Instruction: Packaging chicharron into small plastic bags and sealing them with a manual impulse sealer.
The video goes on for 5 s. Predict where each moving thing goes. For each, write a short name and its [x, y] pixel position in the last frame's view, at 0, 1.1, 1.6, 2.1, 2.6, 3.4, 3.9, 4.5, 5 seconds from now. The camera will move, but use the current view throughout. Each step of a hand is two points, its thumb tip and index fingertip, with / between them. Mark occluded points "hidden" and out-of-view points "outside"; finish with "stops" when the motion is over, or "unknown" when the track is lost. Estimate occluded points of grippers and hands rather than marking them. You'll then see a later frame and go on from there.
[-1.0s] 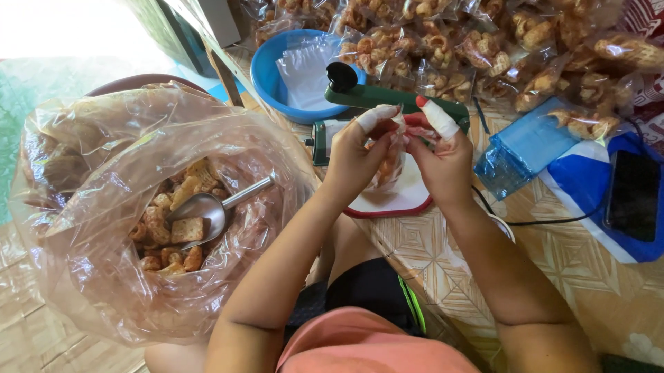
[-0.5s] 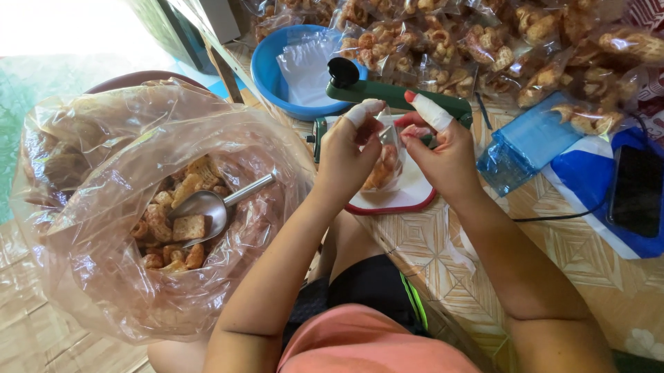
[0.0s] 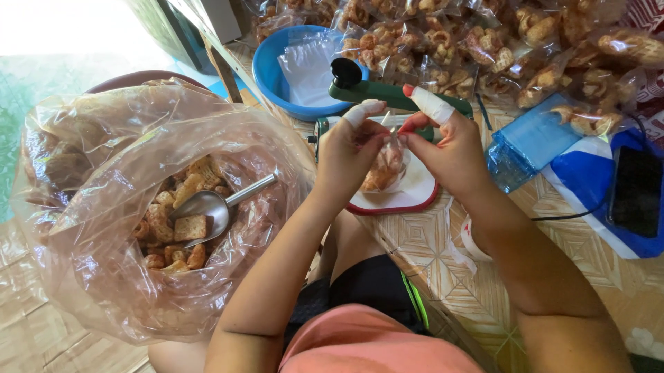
small clear bag of chicharron: [385, 164] [372, 153] [370, 155] [372, 152] [372, 146] [367, 151] [389, 125] hidden hidden
green impulse sealer: [394, 108] [394, 108] [375, 112] [373, 108] [377, 103] [382, 111] [368, 117] stops
small empty clear plastic bag: hidden hidden hidden hidden hidden hidden hidden [313, 60] [133, 176]
left hand: [380, 137]/[378, 105] [323, 119]/[322, 106] [328, 98]/[340, 94] [362, 60]/[344, 68] [357, 45]/[346, 59] [362, 15]/[358, 44] [327, 105]/[323, 106] [313, 81]/[323, 64] unknown
right hand: [399, 138]/[403, 105] [372, 95]/[361, 84] [376, 105]/[362, 89] [367, 93]/[369, 97] [398, 83]/[402, 74] [374, 165]/[385, 128] [450, 106]/[428, 104] [405, 201]/[410, 169] [389, 218]/[395, 188]

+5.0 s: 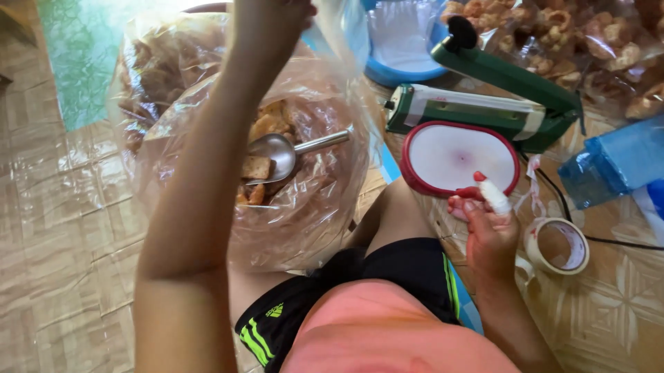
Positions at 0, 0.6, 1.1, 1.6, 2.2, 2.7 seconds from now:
small empty clear plastic bag: [215, 108] outside [10, 241] [106, 262] [162, 269] [144, 266]
metal scoop: [280, 155] [280, 155] [254, 160] [306, 122] [272, 127] [278, 150]
right hand: [466, 204]/[479, 175] [351, 207]/[343, 181] [298, 153]/[284, 138] [337, 105]/[334, 107] [295, 107]/[294, 106] [303, 122]/[294, 129]

